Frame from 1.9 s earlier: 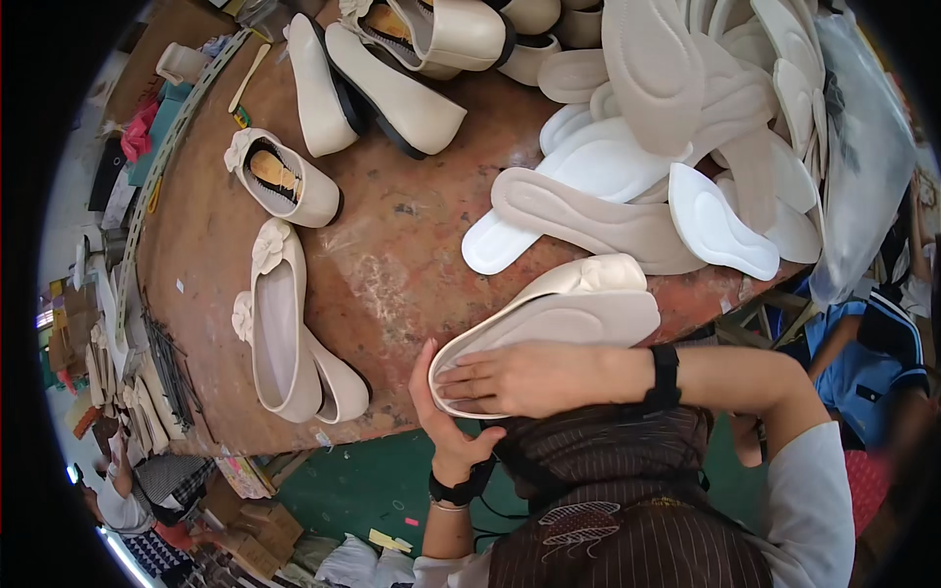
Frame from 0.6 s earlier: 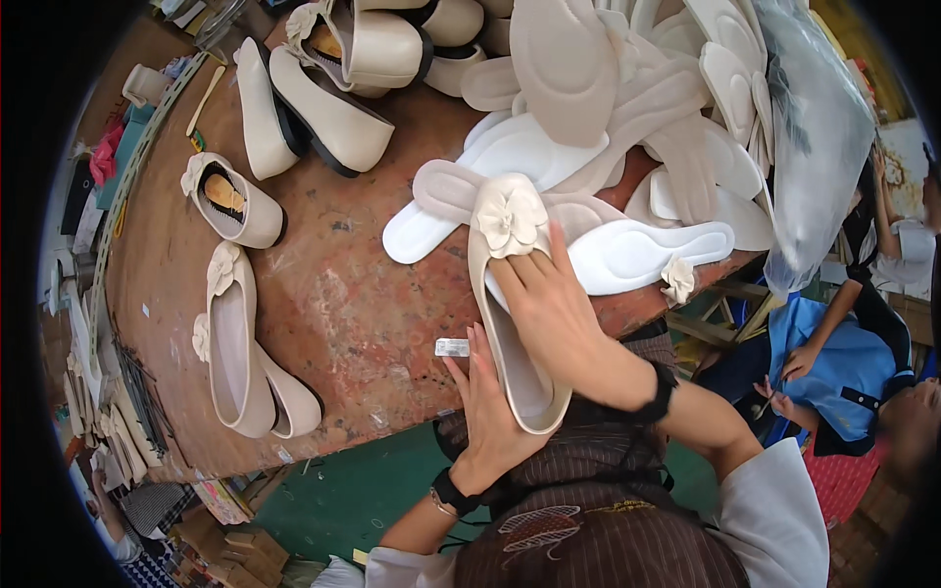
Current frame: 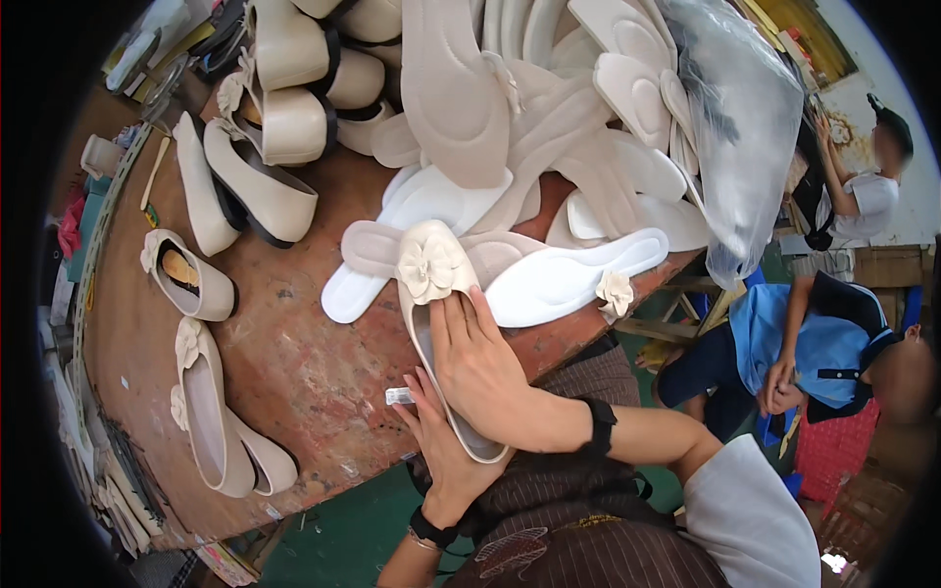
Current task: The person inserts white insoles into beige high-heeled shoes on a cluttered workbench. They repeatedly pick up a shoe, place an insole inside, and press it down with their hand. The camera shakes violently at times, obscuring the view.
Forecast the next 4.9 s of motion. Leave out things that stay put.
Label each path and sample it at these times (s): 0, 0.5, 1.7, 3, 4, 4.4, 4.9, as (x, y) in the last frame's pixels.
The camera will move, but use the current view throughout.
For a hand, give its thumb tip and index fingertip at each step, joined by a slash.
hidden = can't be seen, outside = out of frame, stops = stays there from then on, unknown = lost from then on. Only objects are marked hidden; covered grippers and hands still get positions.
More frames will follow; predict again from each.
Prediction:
crumpled white tissue: (503, 81) (503, 81) (512, 112) (780, 305) hidden hidden hidden
cream fabric flower: (615, 293) (615, 293) hidden hidden hidden hidden (689, 308)
smartphone: hidden hidden (781, 144) (781, 144) (781, 144) (753, 130) (744, 129)
left hand: (524, 437)/(409, 381) (507, 428)/(419, 374) unknown
right hand: (443, 361)/(445, 301) (428, 328)/(422, 274) (493, 152)/(484, 134) (764, 295)/(757, 286) (769, 194)/(775, 182) (736, 160)/(759, 138) (733, 157)/(750, 136)

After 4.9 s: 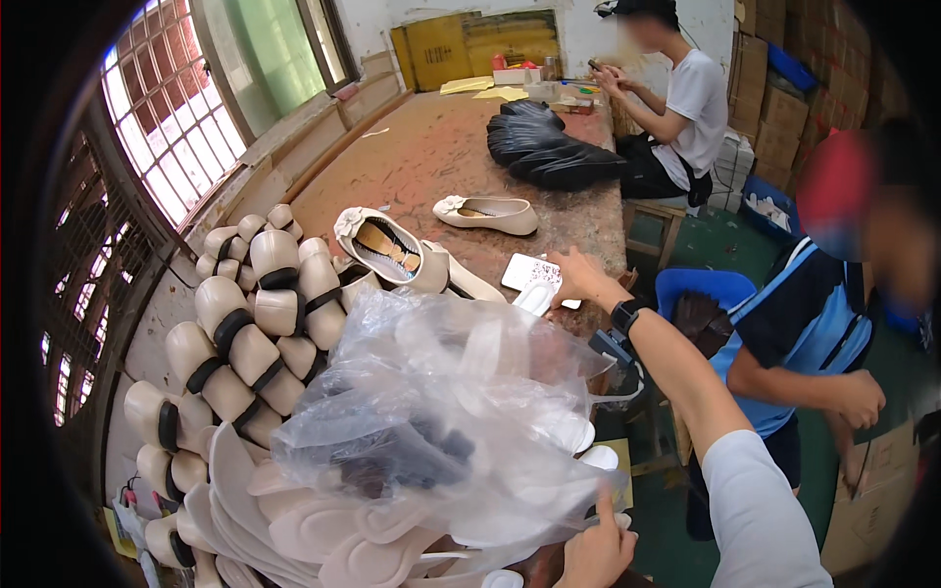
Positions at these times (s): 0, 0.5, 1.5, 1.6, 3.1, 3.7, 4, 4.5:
cream fabric flower: (619, 522) (610, 522) (648, 455) (593, 485) hidden hidden hidden hidden
translucent plastic bag: (448, 412) (451, 411) (457, 448) (466, 446) hidden outside outside outside
left hand: (627, 532)/(601, 489) (608, 521)/(603, 509) (498, 570)/(484, 576) outside outside outside outside outside
right hand: (555, 307)/(549, 259) (617, 344)/(625, 361) (650, 465)/(629, 466) (589, 483)/(567, 484) unknown

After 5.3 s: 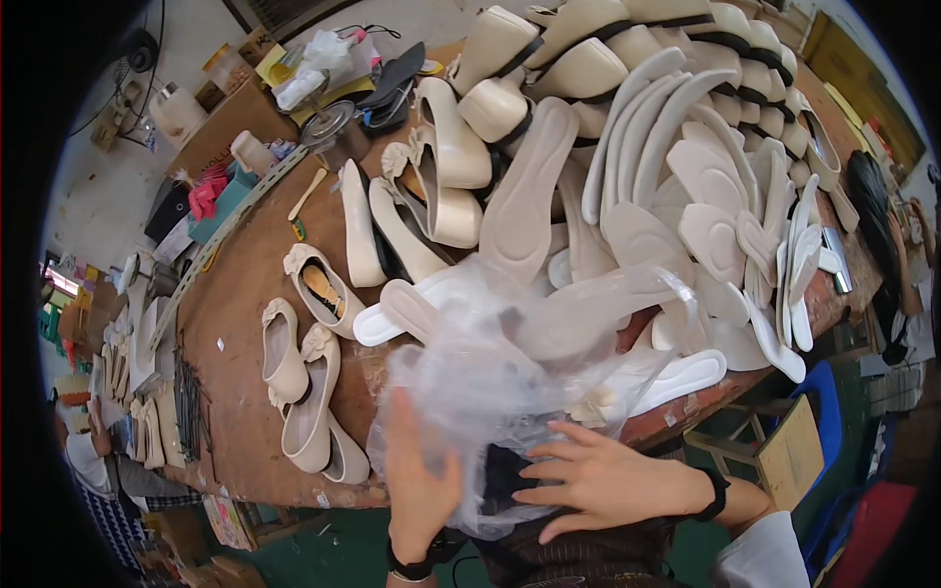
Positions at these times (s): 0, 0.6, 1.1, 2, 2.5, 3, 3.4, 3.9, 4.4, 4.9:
cream fabric flower: (595, 407) (576, 417) hidden hidden hidden hidden hidden hidden hidden hidden
translucent plastic bag: (485, 397) (491, 441) (528, 418) (238, 246) (245, 196) stops
white and beige insole: (669, 381) (669, 381) (656, 386) (631, 394) (630, 394) (616, 387) (622, 382) (626, 395) (644, 383) (668, 399)
beige shoe with black sole: (453, 132) (453, 132) (453, 132) (453, 132) (453, 132) (453, 132) (453, 132) (453, 132) (453, 132) (397, 152)
left hand: (447, 456)/(394, 390) (401, 474)/(320, 432) (501, 515)/(411, 453) (186, 257)/(178, 244) outside/(447, 572) unknown
right hand: (546, 518)/(531, 494) (579, 428)/(580, 414) (645, 372)/(671, 327) (639, 380)/(632, 364) (659, 411)/(653, 388) (645, 420)/(638, 393) (672, 396)/(660, 376) (687, 381)/(665, 381) (683, 377)/(644, 342) (699, 388)/(666, 360)

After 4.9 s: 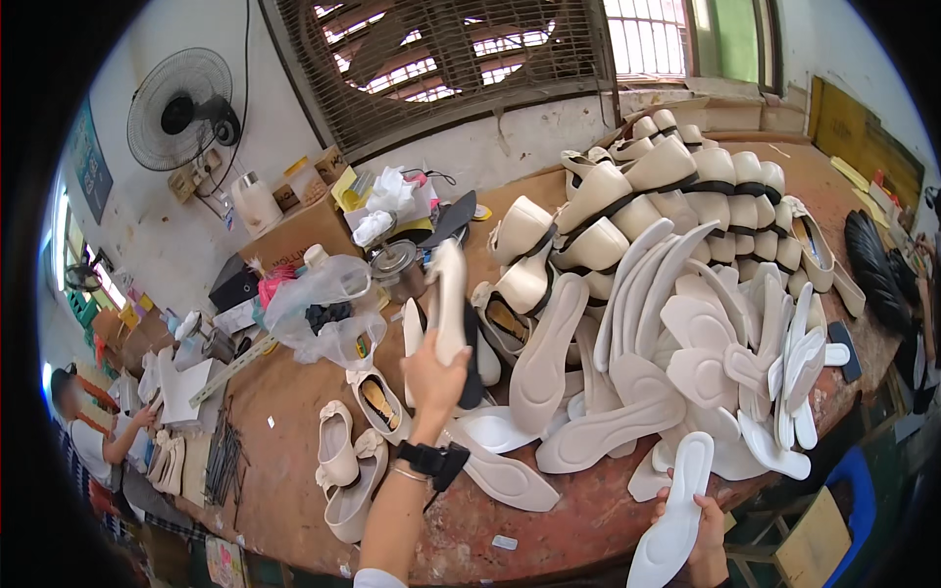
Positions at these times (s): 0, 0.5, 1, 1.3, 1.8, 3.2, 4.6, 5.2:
white and beige insole: (675, 510) (647, 514) (647, 516) (648, 514) (645, 515) (581, 539) (578, 516) (575, 529)
beige shoe with flower: hidden hidden hidden hidden hidden (544, 546) (575, 536) (580, 519)
beige shoe with black sole: (450, 306) (383, 351) stops
beige shoe with black sole: (520, 231) (517, 233) (440, 322) (427, 331) stops
beige shoe with black sole: hidden hidden (481, 311) (481, 311) (473, 293) (464, 318) stops
left hand: (463, 350)/(444, 334) (520, 230)/(487, 219) (432, 355)/(421, 330) (540, 334)/(530, 306) (510, 318)/(490, 276) (507, 586)/(487, 550) outside/(563, 568) outside/(582, 573)
right hand: (696, 497)/(669, 477) (673, 485)/(635, 487) (672, 483)/(630, 487) (675, 483)/(634, 485) (665, 487)/(629, 487) (556, 575)/(540, 559) (601, 499)/(603, 465) (581, 532)/(575, 496)

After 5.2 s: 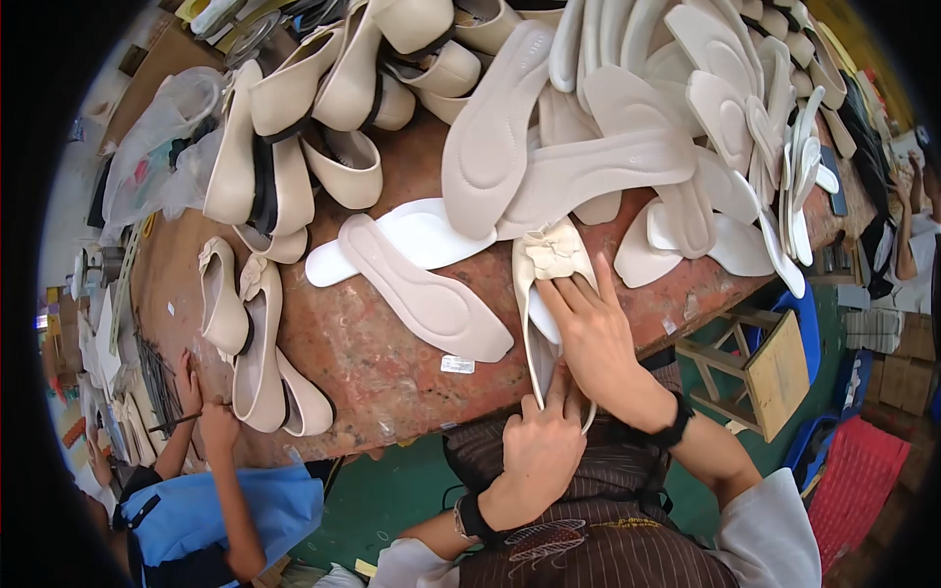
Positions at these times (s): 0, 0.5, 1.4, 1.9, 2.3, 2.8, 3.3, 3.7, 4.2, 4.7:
white and beige insole: (548, 331) (559, 323) (536, 349) (313, 341) (184, 326) hidden hidden hidden hidden (213, 311)
beige shoe with flower: (556, 316) (562, 307) (544, 320) (212, 251) (188, 334) (202, 316) (202, 324) stops
beige shoe with black sole: (412, 21) (412, 21) (412, 21) (412, 21) (412, 21) (412, 21) (419, 6) (369, 12) (354, 28) (354, 28)
white and beige insole: (719, 118) (719, 118) (719, 118) (719, 118) (719, 118) (698, 91) (741, 5) (819, 270) (671, 311) (648, 271)
left hand: (573, 431)/(566, 391) (571, 433)/(568, 395) (569, 430)/(570, 385) (277, 465)/(245, 423) (226, 371)/(201, 373) (222, 355)/(185, 333) (457, 51)/outside (349, 65)/(343, 48) (464, 49)/(446, 24) (292, 353)/(283, 351)
right hand: (559, 335)/(544, 282) (572, 353)/(563, 309) (533, 308)/(536, 290) (766, 234)/(756, 212) (671, 98)/(651, 72) (609, 52)/(638, 11) (738, 78)/(779, 25) (867, 267)/(844, 248) (704, 284)/(667, 282) (659, 289)/(631, 279)

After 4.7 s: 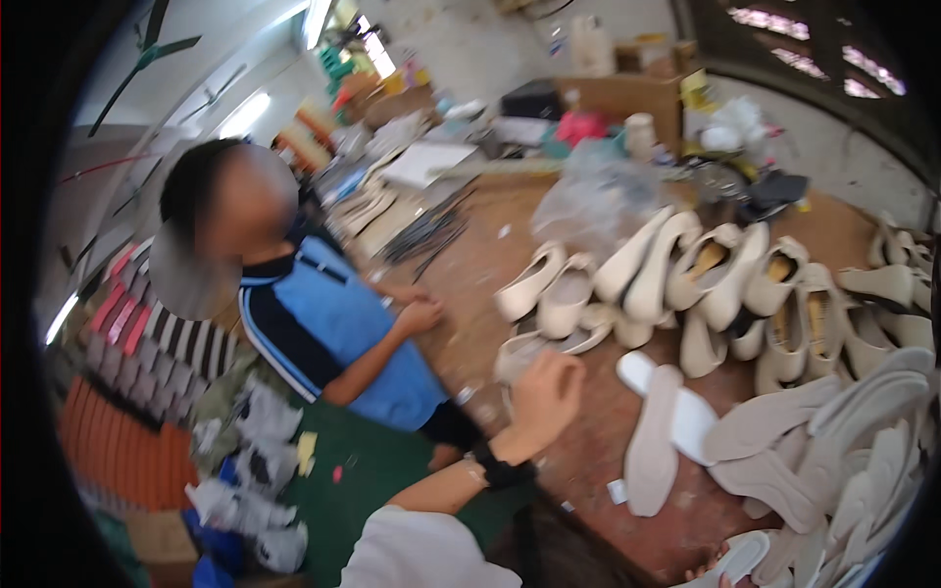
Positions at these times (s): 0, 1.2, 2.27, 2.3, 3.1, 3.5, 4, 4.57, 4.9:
white and beige insole: (731, 563) (711, 583) (675, 553) (675, 552) (717, 570) (723, 572) (737, 573) outside (674, 547)
beige shoe with black sole: (885, 278) (885, 278) (885, 278) (885, 278) (878, 253) (845, 255) hidden hidden hidden
beige shoe with flower: hidden hidden hidden hidden hidden hidden (927, 270) (672, 531) (643, 519)
left hand: (575, 378)/(573, 370) (366, 465)/(357, 464) (631, 371)/(630, 353) (671, 360)/(669, 341) (897, 267)/(883, 241) (883, 303)/(884, 281) (930, 266)/(921, 262) (603, 534)/(616, 532) (591, 534)/(623, 479)
right hand: (726, 574)/(719, 557) (723, 545)/(715, 548) (691, 537)/(682, 525) (691, 537)/(677, 527) (724, 578)/(707, 567) (731, 577)/(712, 568) (737, 586)/(721, 575) outside (631, 556)/(643, 530)

